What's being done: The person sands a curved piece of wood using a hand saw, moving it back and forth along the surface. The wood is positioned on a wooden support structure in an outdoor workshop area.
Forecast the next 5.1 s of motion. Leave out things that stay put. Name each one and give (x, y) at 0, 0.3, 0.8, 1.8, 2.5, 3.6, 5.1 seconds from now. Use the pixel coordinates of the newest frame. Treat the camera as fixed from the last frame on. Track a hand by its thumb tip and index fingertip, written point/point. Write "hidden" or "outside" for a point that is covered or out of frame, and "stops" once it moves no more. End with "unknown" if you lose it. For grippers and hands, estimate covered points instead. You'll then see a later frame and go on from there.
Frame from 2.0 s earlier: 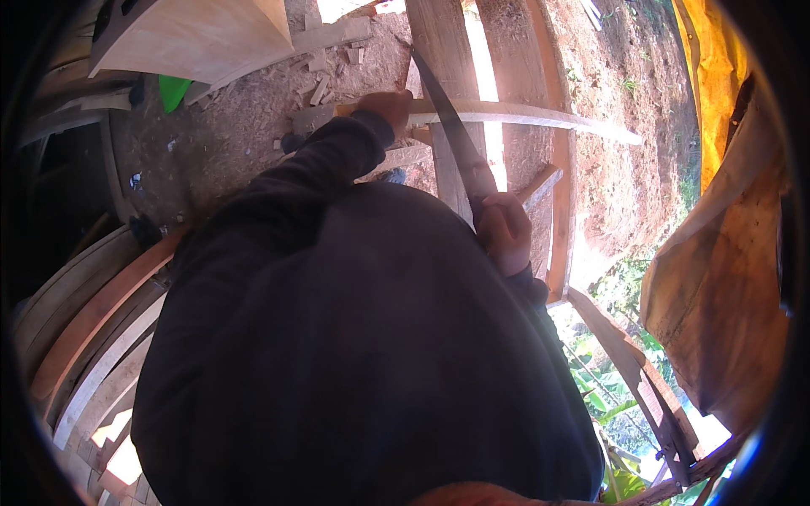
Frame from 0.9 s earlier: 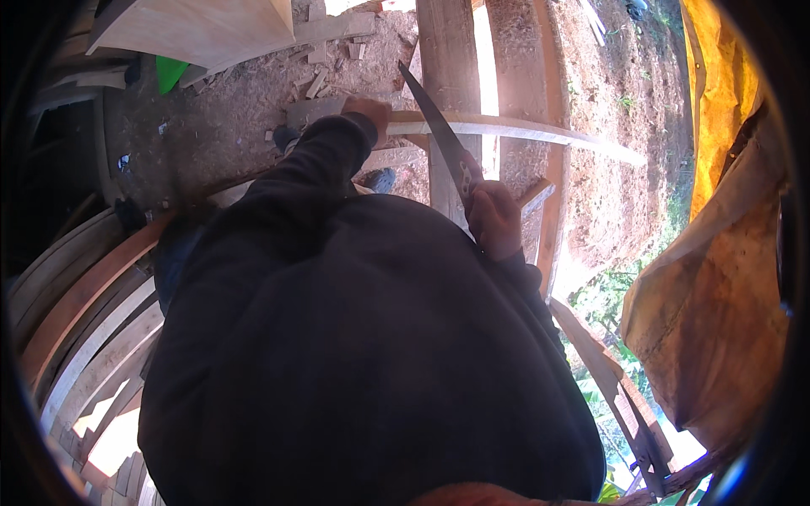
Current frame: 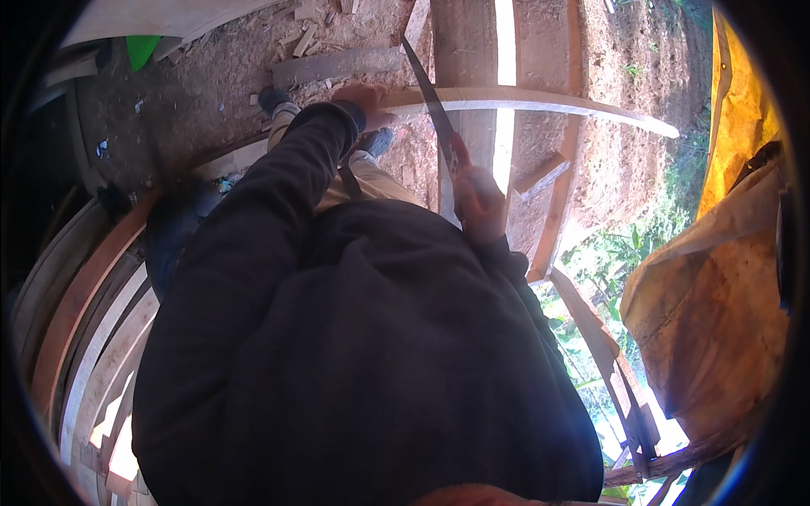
hand saw with red handle: (443, 124) (443, 122) (443, 129) (423, 87) (434, 122) (445, 141) (439, 124)
right hand: (462, 179)/(457, 178) (466, 174)/(460, 173) (475, 195)/(470, 193) (442, 136)/(439, 135) (452, 190)/(450, 183) (466, 204)/(467, 200) (453, 179)/(450, 171)

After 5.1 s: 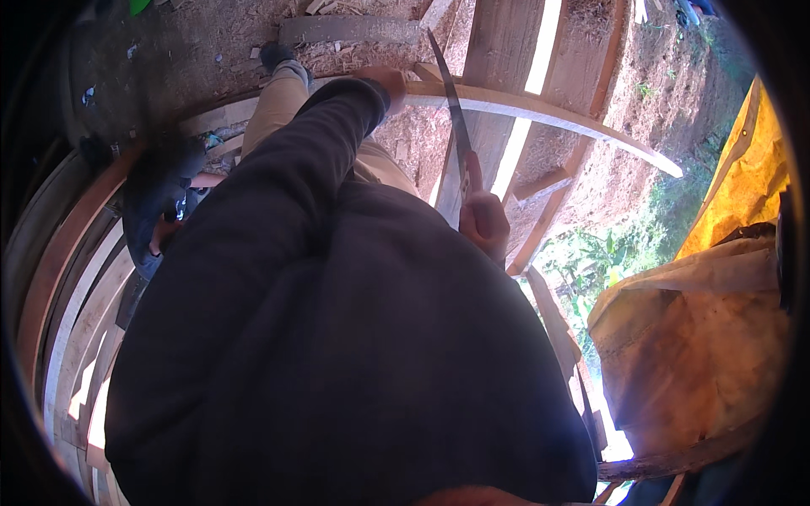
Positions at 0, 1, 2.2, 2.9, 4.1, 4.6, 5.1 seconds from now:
hand saw with red handle: (459, 126) (455, 102) (465, 145) (453, 84) (451, 81) (454, 86) (458, 72)
right hand: (462, 184)/(461, 177) (456, 161)/(456, 153) (472, 205)/(471, 200) (458, 143)/(459, 136) (444, 138)/(445, 130) (437, 136)/(440, 126) (439, 125)/(443, 115)

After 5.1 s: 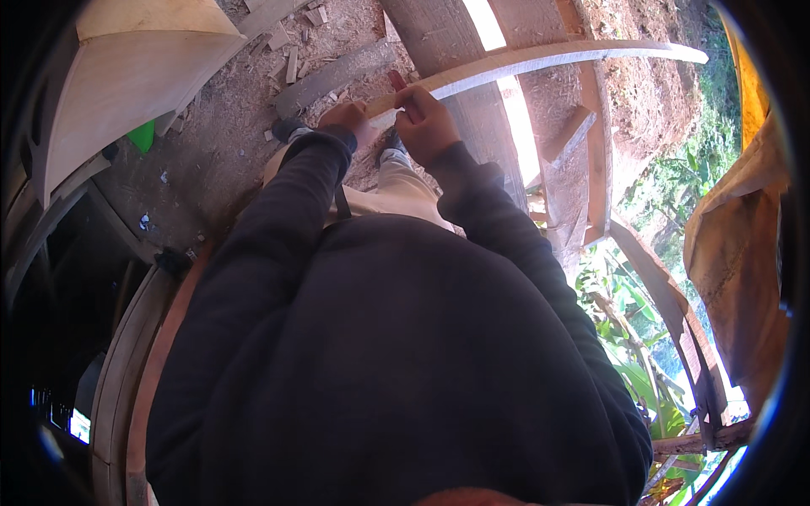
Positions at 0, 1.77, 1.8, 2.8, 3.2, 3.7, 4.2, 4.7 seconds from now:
hand saw with red handle: (395, 78) (433, 143) (433, 139) (430, 131) (408, 104) (409, 107) (400, 91) (452, 158)
right hand: (411, 134)/(408, 124) (464, 214)/(458, 212) (465, 207)/(459, 203) (468, 193)/(463, 190) (438, 160)/(435, 154) (436, 163)/(432, 156) (425, 146)/(419, 140) (486, 258)/(492, 242)

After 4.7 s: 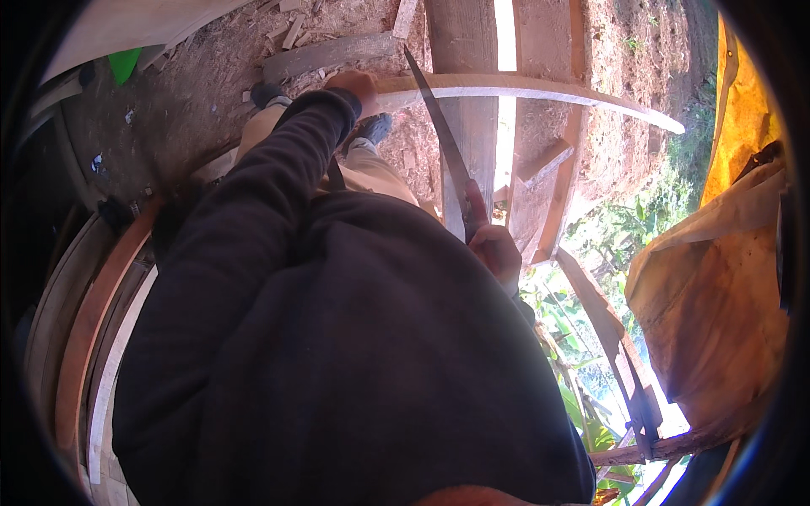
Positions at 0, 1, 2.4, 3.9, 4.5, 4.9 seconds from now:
hand saw with red handle: (453, 154) (510, 125) (484, 133) (426, 70) (424, 83) (442, 116)
long pale curved wood strip: (504, 85) (531, 83) (530, 72) (510, 66) stops
left hand: (372, 102)/(365, 90) (375, 98)/(365, 74) (378, 69)/(375, 52) (374, 83)/(375, 73) (382, 98)/(380, 88) (383, 99)/(381, 86)
right hand: (464, 253)/(473, 238) (518, 202)/(519, 181) (492, 210)/(489, 197) (446, 131)/(440, 121) (449, 149)/(440, 137) (469, 204)/(462, 190)

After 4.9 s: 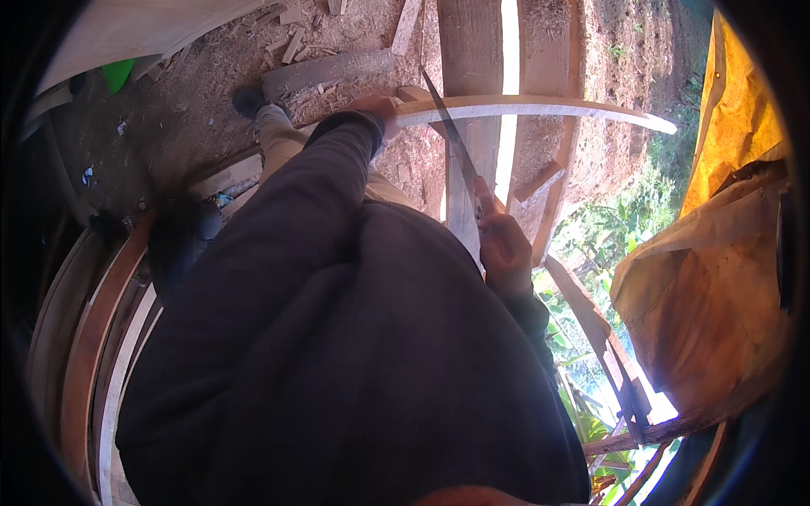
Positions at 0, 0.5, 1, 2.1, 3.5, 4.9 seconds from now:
hand saw with red handle: (463, 157) (465, 164) (464, 157) (451, 130) (452, 141) (446, 129)
right hand: (484, 236)/(479, 224) (483, 244)/(478, 231) (484, 229)/(478, 219) (471, 182)/(469, 178) (471, 195)/(466, 186) (462, 189)/(458, 176)

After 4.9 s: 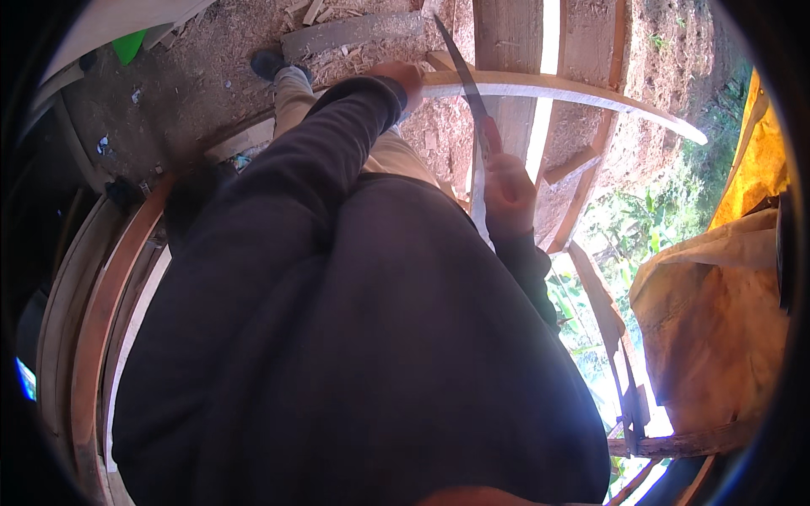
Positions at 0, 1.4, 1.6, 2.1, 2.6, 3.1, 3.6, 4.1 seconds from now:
hand saw with red handle: (476, 104) (476, 114) (478, 108) (470, 92) (469, 88) (468, 87) (469, 91) (517, 189)
long pale curved wood strip: (539, 85) (547, 108) (545, 106) (544, 105) (543, 109) (543, 110) (544, 118) (556, 119)
left hand: (413, 96)/(414, 86) (418, 111)/(416, 98) (418, 108)/(416, 97) (417, 104)/(415, 93) (420, 104)/(417, 94) (419, 107)/(416, 100) (419, 111)/(417, 104) (418, 108)/(415, 94)
right hand: (489, 172)/(485, 157) (489, 186)/(482, 174) (494, 167)/(487, 154) (485, 147)/(481, 135) (487, 149)/(483, 139) (482, 161)/(478, 147) (482, 154)/(479, 144) (529, 283)/(529, 276)

